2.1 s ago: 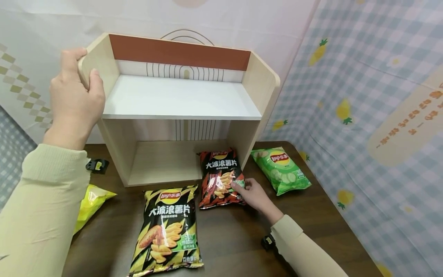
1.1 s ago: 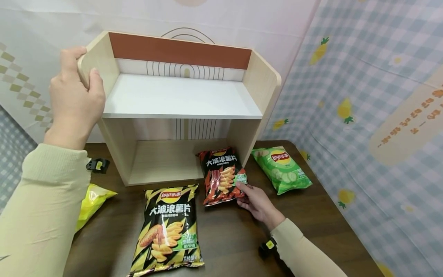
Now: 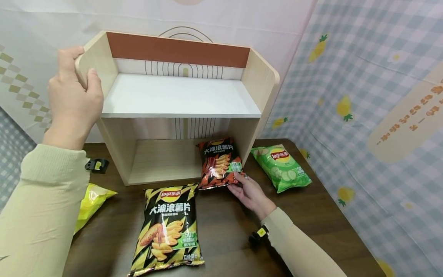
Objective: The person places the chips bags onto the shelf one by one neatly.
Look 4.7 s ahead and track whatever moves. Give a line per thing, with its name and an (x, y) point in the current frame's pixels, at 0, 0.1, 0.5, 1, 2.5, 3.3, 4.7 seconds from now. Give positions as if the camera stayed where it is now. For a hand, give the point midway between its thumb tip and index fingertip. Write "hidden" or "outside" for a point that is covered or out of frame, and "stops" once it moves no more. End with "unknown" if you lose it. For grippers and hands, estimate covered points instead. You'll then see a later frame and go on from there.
red and black chips bag: (219, 162) (218, 159) (216, 156) stops
right hand: (237, 172) (236, 169) (233, 168) (228, 174) (212, 184) (230, 177) (286, 160)

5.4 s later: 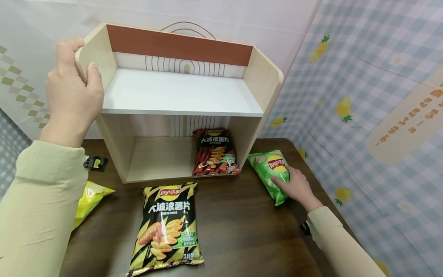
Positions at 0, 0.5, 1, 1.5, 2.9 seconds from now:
right hand: (281, 171) (288, 175) (289, 185) (285, 185) (284, 182)

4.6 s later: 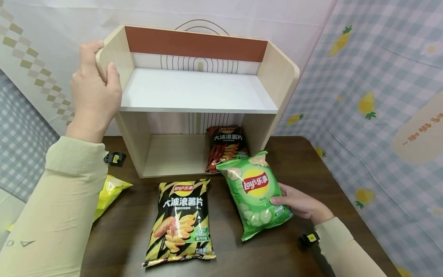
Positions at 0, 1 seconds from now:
green chips bag: (255, 195) (213, 168)
right hand: (269, 192) (224, 168)

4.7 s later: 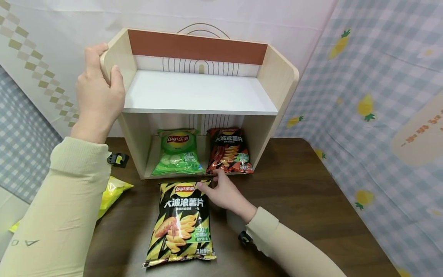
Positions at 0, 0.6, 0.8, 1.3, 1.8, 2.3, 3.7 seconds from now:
yellow and black striped chips bag: (182, 222) (181, 222) (181, 222) (183, 221) (195, 221) (206, 219) (204, 220)
right hand: (208, 176) (201, 190) (200, 191) (201, 192) (207, 191) (218, 189) (219, 205)

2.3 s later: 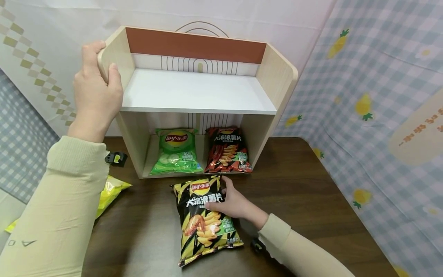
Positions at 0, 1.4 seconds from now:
right hand: (217, 188) (218, 204)

